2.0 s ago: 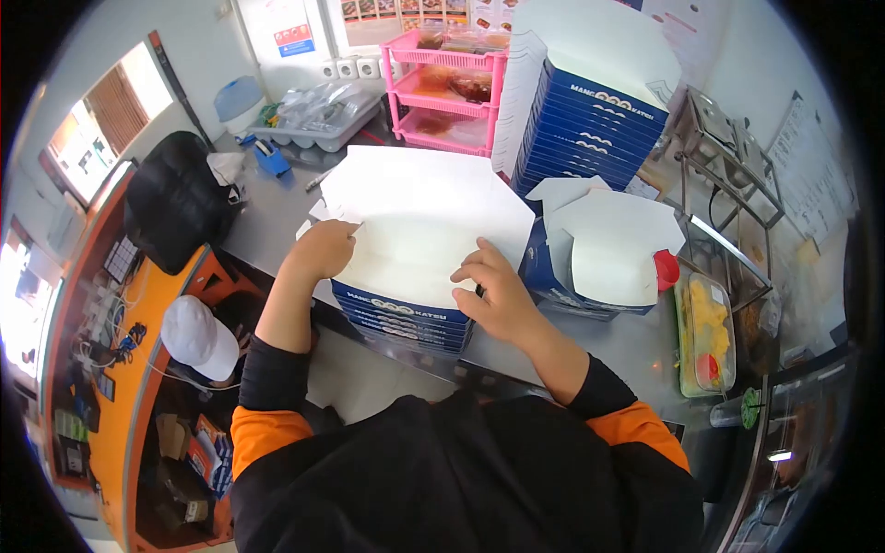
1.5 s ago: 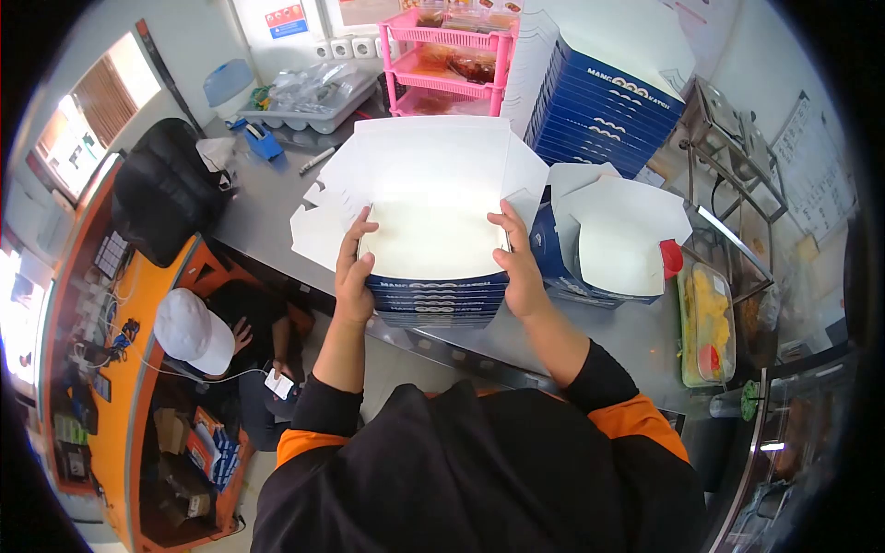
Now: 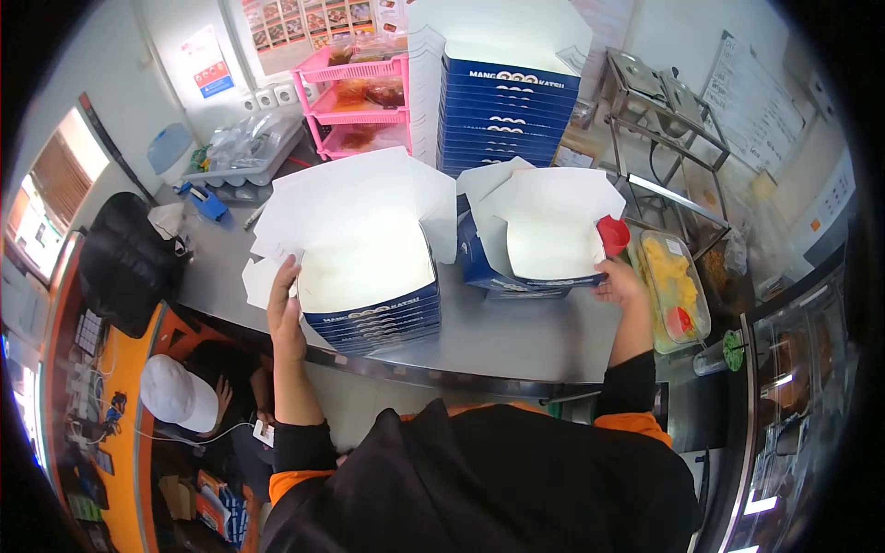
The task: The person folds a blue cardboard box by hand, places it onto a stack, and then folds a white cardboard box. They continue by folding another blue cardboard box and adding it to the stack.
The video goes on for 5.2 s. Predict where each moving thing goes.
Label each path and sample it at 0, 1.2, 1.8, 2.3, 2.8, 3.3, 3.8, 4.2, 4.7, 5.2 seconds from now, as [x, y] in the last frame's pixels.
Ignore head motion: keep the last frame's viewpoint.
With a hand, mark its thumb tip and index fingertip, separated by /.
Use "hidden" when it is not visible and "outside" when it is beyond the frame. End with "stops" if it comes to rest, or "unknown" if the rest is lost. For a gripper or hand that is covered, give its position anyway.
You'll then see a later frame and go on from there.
short stack of blue cardboard boxes: [371, 311] [366, 338] [366, 338] [366, 340] [366, 339] [372, 332] [386, 330] [388, 329] [384, 309] [384, 309]
blue cardboard box with white lid: [553, 242] [350, 261] [342, 261] [352, 274] [319, 270] [364, 265] [370, 272] [370, 273] [375, 267] [375, 267]
blue cardboard box with white lid: [484, 235] [484, 235] [484, 235] [484, 235] [484, 235] [484, 235] [484, 235] [484, 235] [518, 244] [535, 252]
left hand: [293, 301]/[299, 267] [300, 276]/[290, 253] [266, 266]/[276, 248] [367, 232]/[337, 215] [393, 265]/[390, 262] [370, 251]/[358, 237] [307, 307]/[312, 283] [303, 308]/[314, 285] [270, 318]/[266, 272] [429, 340]/[409, 299]
right hand: [602, 260]/[603, 258] [413, 281]/[418, 234] [414, 297]/[422, 289] [406, 337]/[407, 307] [407, 325]/[410, 279] [427, 290]/[430, 266] [432, 282]/[435, 272] [429, 282]/[433, 273] [548, 250]/[566, 239] [580, 268]/[585, 265]

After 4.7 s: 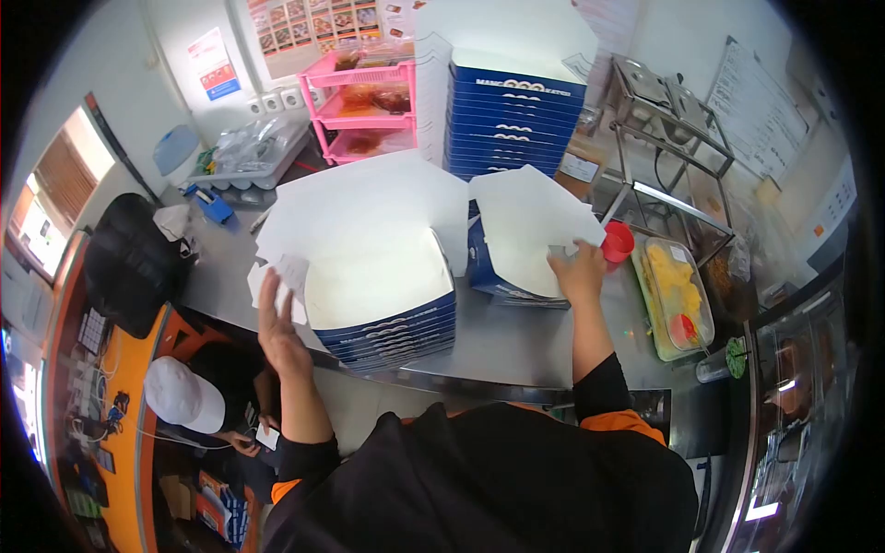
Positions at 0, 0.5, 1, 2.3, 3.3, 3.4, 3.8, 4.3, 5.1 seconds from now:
short stack of blue cardboard boxes: [383, 318] [383, 318] [383, 318] [383, 318] [355, 370] [355, 368] [406, 333] [417, 331] [414, 328]
blue cardboard box with white lid: [523, 252] [538, 259] [501, 291] [352, 281] [350, 299] [350, 299] [388, 255] [404, 283] [408, 283]
left hand: [276, 324]/[272, 278] [434, 349]/[415, 307] [426, 315]/[352, 227] [282, 273]/[296, 242] [282, 279]/[299, 256] [282, 276]/[296, 255] [305, 285]/[323, 253] [347, 330]/[342, 296] [361, 330]/[348, 304]
right hand: [553, 258]/[570, 247] [585, 275]/[589, 272] [580, 270]/[562, 226] [414, 346]/[420, 315] [388, 357]/[420, 341] [388, 361]/[420, 344] [453, 244]/[446, 254] [481, 288]/[480, 287] [483, 291]/[484, 288]

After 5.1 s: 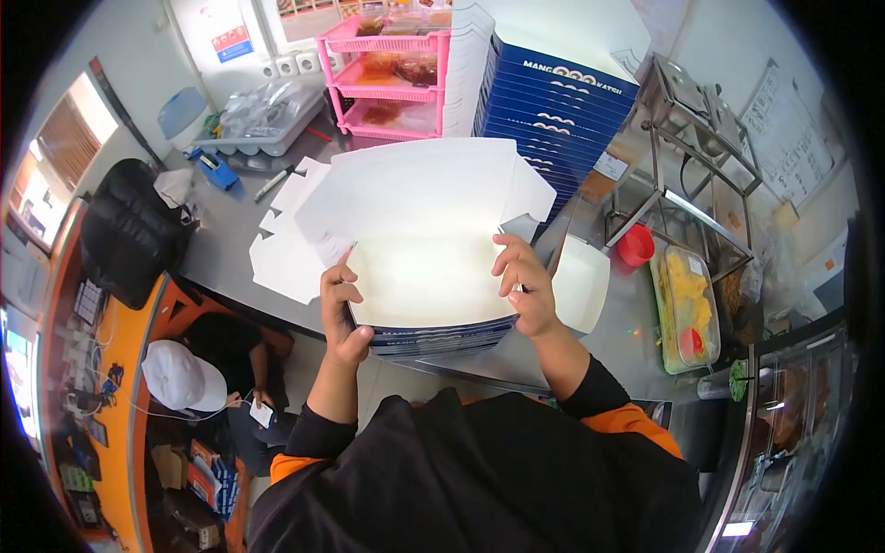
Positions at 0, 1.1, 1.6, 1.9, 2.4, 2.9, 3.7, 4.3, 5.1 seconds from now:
short stack of blue cardboard boxes: [431, 329] [440, 325] [436, 359] [436, 359] [436, 359] [436, 359] [410, 356] [413, 334] [413, 334]
blue cardboard box with white lid: [429, 281] [434, 278] [383, 294] hidden hidden hidden hidden hidden hidden
blue cardboard box with white lid: [579, 283] [642, 271] [474, 234] [432, 250] [419, 267] [421, 272] [412, 289] stops
left hand: [374, 330]/[360, 298] [368, 329]/[346, 281] [318, 292]/[333, 252] [341, 256]/[335, 227] [324, 255]/[343, 223] [336, 255]/[344, 226] [328, 269]/[343, 240] [310, 323]/[325, 261] [293, 316]/[310, 250]
right hand: [510, 297]/[511, 293] [636, 309]/[626, 303] [555, 230]/[560, 197] [518, 237]/[498, 251] [497, 342]/[504, 301] [511, 298]/[513, 269] [490, 319]/[474, 299] [507, 349]/[522, 292] [544, 348]/[545, 280]

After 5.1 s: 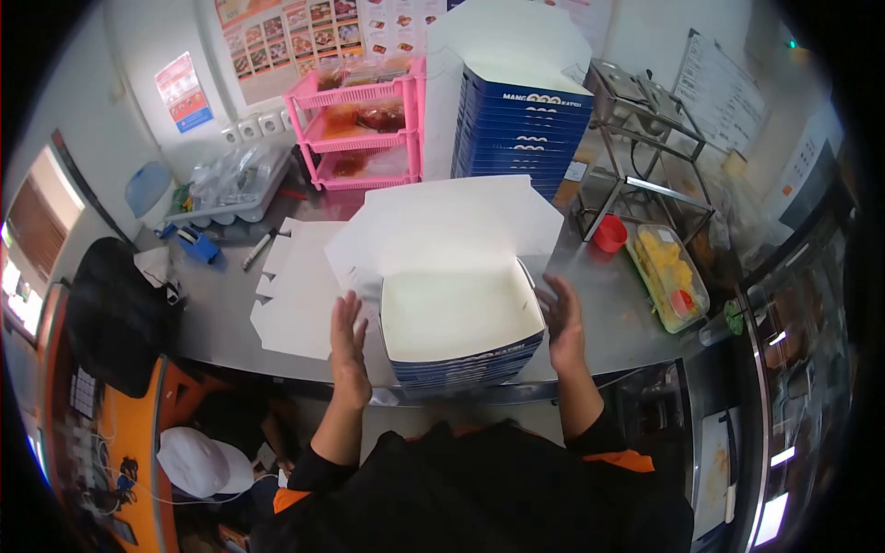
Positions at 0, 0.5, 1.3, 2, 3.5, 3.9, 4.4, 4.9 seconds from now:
short stack of blue cardboard boxes: [459, 353] [442, 302] outside outside outside outside [524, 9] [514, 14]
tall stack of blue cardboard boxes: [523, 141] [523, 141] [523, 141] [523, 141] [546, 168] [548, 165] [534, 145] [527, 149]
blue cardboard box with white lid: [459, 312] [444, 294] outside outside outside outside outside outside
left hand: [351, 358]/[342, 296] [423, 387]/[409, 338] [467, 24]/[442, 9] [477, 26]/outside [573, 82]/[565, 75] [572, 90]/[567, 82] outside [463, 18]/[449, 22]
right hand: [578, 328]/[556, 277] [502, 372]/[542, 291] [597, 46]/[586, 48] [573, 78]/[569, 71] [553, 120]/[565, 100] [554, 116]/[569, 97] [563, 97]/[573, 94] [566, 100]/[573, 101]

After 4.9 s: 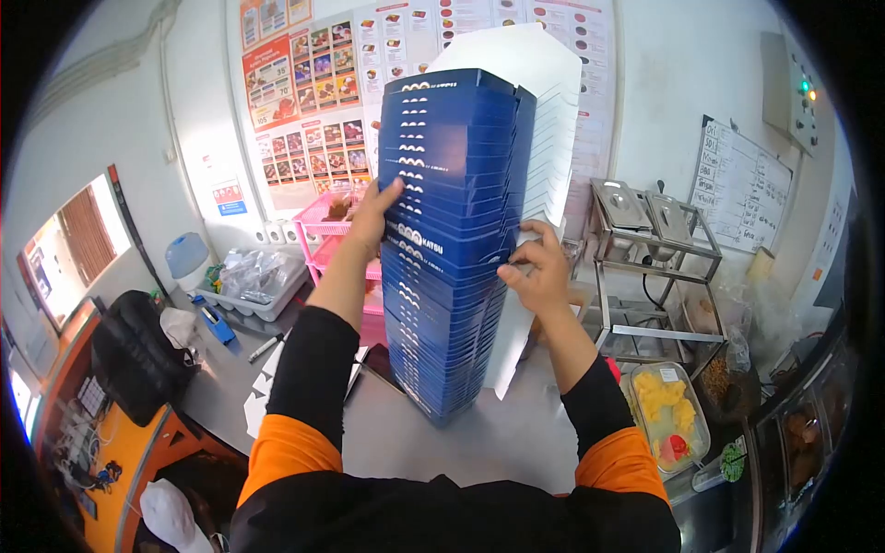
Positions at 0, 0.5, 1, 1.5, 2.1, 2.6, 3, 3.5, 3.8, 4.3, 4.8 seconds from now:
short stack of blue cardboard boxes: [454, 166] [453, 186] [468, 189] [457, 219] [472, 248] [472, 242] [477, 251] [477, 263] [477, 267] [481, 248] [473, 241]
tall stack of blue cardboard boxes: [442, 332] [456, 336] [469, 318] [458, 312] [463, 309] [464, 303] [467, 302] [469, 304] [470, 305] [477, 305] [468, 308]
blue cardboard box with white lid: [456, 83] [450, 96] [473, 103] [464, 155] [475, 205] [477, 197] [482, 207] [482, 217] [482, 217] [485, 204] [479, 187]
left hand: [400, 180]/[401, 177] [345, 141]/[317, 125] [394, 121]/[383, 92] [384, 176]/[378, 142] [408, 224]/[396, 190] [407, 216]/[413, 175] [423, 233]/[416, 187] [422, 246]/[413, 199] [415, 268]/[392, 213] [461, 350]/[439, 302] [391, 387]/[366, 354]
right hand: [496, 272]/[518, 265] [609, 190]/[593, 170] [535, 134]/[541, 109] [531, 189]/[540, 149] [536, 240]/[543, 204] [545, 216]/[548, 176] [543, 240]/[550, 206] [539, 256]/[547, 216] [543, 265]/[575, 216] [496, 347]/[525, 302] [500, 383]/[539, 353]

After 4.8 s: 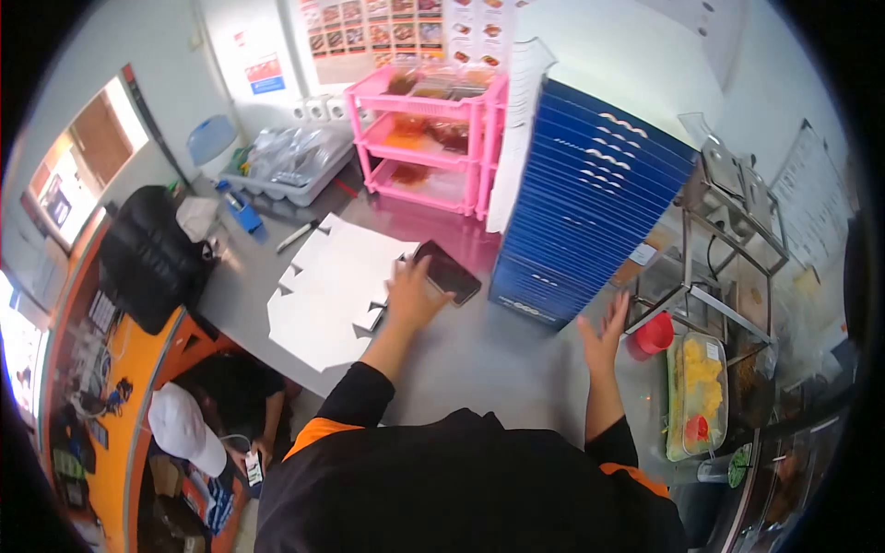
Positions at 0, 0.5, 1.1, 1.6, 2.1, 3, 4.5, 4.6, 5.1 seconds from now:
flat blue and white cardboard box blank: [336, 290] [328, 288] [343, 323] [326, 344] [370, 550] outside outside outside outside
left hand: [448, 298]/[424, 256] [392, 293]/[375, 288] [388, 330]/[381, 324] [350, 303]/[346, 277] [394, 365]/[419, 322] [576, 497]/[577, 489] [383, 519]/[343, 500] [398, 515]/[353, 492] [430, 494]/[417, 461]
right hand: [576, 318]/[620, 293] [515, 413]/[532, 389] [516, 413]/[532, 393] [396, 431]/[404, 399] [463, 453]/[481, 441] [580, 488]/[553, 477] [543, 527]/[535, 522] [527, 520]/[519, 503] [452, 524]/[431, 486]

